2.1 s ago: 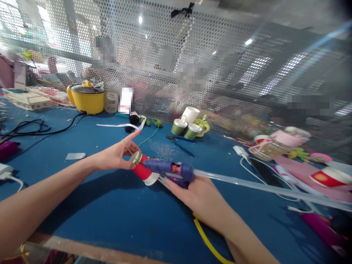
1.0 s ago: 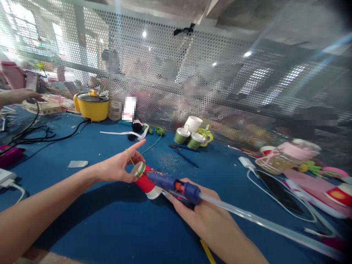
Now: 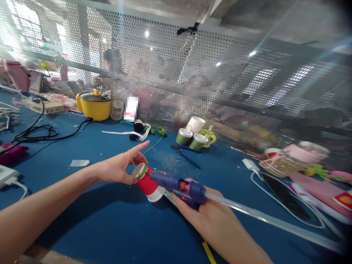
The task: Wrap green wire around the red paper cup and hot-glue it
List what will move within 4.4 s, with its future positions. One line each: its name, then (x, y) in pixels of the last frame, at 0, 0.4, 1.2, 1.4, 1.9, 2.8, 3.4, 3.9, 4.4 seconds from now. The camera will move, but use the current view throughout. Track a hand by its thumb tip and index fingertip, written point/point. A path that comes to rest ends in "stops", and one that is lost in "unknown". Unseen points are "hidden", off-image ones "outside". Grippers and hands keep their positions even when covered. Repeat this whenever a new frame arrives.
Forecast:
blue hot glue gun: (182, 187) (176, 194) (182, 179) (180, 179) (178, 188) (177, 171) (177, 165) (182, 167) (182, 167)
green wire strand: (133, 160) (132, 158) (133, 159) (133, 159) (132, 159) (131, 159) (131, 157) (133, 152) (144, 153)
right hand: (178, 190)/(174, 196) (172, 195)/(175, 206) (178, 182)/(169, 187) (177, 182)/(168, 185) (173, 191)/(175, 201) unknown

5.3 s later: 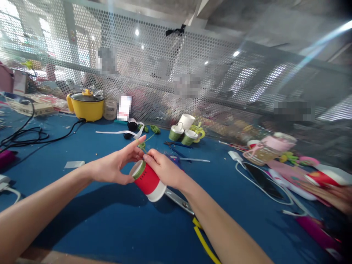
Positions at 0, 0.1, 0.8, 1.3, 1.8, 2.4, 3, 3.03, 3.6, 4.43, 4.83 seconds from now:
red paper cup: (149, 180) (149, 180) (142, 180) (142, 180) (142, 179) (141, 179) (149, 182) (150, 182) (151, 189) (164, 212) (158, 183)
green wire strand: (142, 149) (142, 149) (140, 151) (141, 152) (140, 152) (140, 152) (137, 154) (137, 154) (135, 163) (138, 167) (112, 171)
left hand: (135, 181)/(147, 135) (135, 181)/(147, 135) (140, 174)/(143, 143) (139, 174)/(143, 144) (140, 173)/(143, 144) (139, 173)/(142, 145) (143, 179)/(148, 151) (143, 180)/(148, 150) (142, 185)/(146, 144) (143, 211)/(158, 150) (136, 187)/(133, 116)
right hand: (143, 154)/(150, 163) (144, 154)/(150, 162) (142, 162)/(142, 166) (141, 162)/(141, 166) (142, 162)/(142, 166) (140, 163)/(141, 168) (134, 139)/(136, 138) (132, 137)/(134, 135) (162, 145)/(165, 150) (147, 128)/(146, 128) (163, 120)/(164, 119)

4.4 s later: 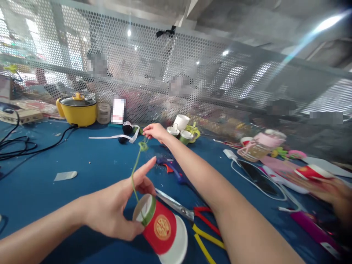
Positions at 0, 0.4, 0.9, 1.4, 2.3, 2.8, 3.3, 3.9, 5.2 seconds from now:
red paper cup: (161, 228) (152, 202) (150, 200) (151, 207) (142, 188) stops
blue hot glue gun: (168, 164) (168, 164) (168, 164) (168, 163) (171, 183) (169, 189) (173, 186) (172, 190) (170, 194)
green wire strand: (134, 175) (106, 181) (126, 169) (130, 175) (123, 164) stops
left hand: (140, 227)/(153, 158) (129, 204)/(123, 125) (133, 195)/(135, 140) (138, 203)/(143, 152) (134, 185)/(133, 142) (134, 184)/(132, 142) (131, 187)/(133, 143) stops
right hand: (141, 132)/(141, 131) (157, 122)/(159, 121) (156, 134)/(156, 137) (172, 172)/(172, 168) (166, 192)/(166, 198) (167, 194)/(166, 201) (168, 191)/(166, 195) (169, 195)/(167, 200) (170, 197)/(167, 205)

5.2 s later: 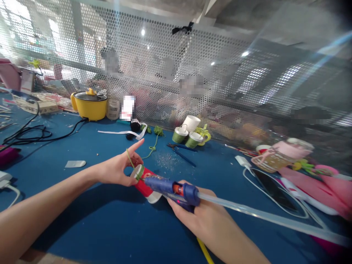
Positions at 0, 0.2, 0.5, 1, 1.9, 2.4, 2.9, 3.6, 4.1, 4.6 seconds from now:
blue hot glue gun: (175, 190) (178, 189) (179, 179) (184, 160) (178, 164) stops
green wire strand: (131, 159) (131, 160) (131, 161) (129, 157) (128, 155) (142, 151) (143, 150) (144, 151) (145, 150) (141, 150)
left hand: (136, 182)/(142, 140) (135, 183)/(143, 140) (134, 185)/(145, 142) (133, 182)/(143, 139) (132, 183)/(144, 138) (134, 183)/(144, 138) (135, 183)/(143, 139) (136, 186)/(148, 138) (136, 189)/(148, 136) (136, 189)/(147, 136)
right hand: (175, 195)/(171, 202) (176, 192)/(172, 200) (176, 186)/(170, 186) (175, 167)/(177, 172) (132, 161)/(132, 166) (146, 158)/(150, 159) (148, 160)/(149, 154) (145, 163)/(145, 157) (145, 158)/(146, 164) (141, 161)/(145, 166)

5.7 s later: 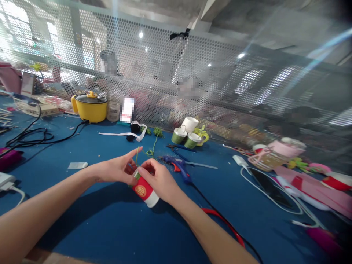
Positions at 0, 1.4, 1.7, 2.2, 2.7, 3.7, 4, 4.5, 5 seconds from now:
red paper cup: (144, 189) (149, 184) (149, 185) (147, 181) (144, 180) stops
blue hot glue gun: (178, 163) (176, 162) (177, 156) (188, 171) (174, 185) (175, 185) (175, 185) (178, 181) (174, 188)
left hand: (138, 183)/(143, 148) (139, 184)/(142, 142) (139, 185)/(144, 144) (136, 181)/(140, 140) (137, 178)/(138, 138) (136, 180)/(141, 139) (134, 181)/(142, 140) stops
right hand: (138, 168)/(141, 171) (181, 173)/(179, 173) (181, 168)/(179, 165) (173, 181)/(171, 186) (168, 188)/(163, 192) (168, 189)/(163, 193) (170, 188)/(165, 192) (172, 187)/(167, 191) (168, 192)/(163, 196)

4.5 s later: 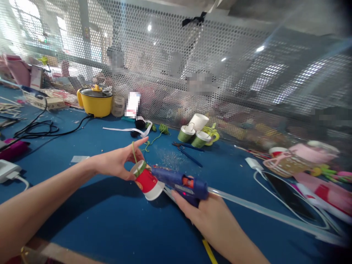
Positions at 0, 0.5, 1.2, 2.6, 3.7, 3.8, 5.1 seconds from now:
blue hot glue gun: (184, 183) (178, 190) (184, 179) (184, 185) (189, 155) (187, 155) hidden
green wire strand: (134, 152) (134, 153) (134, 153) (134, 153) (132, 151) (132, 151) (149, 146)
right hand: (176, 188)/(171, 193) (171, 193)/(166, 198) (179, 185)/(169, 185) (174, 187)/(171, 190) (182, 161)/(185, 171) (181, 160)/(185, 170) (150, 156)/(155, 163)

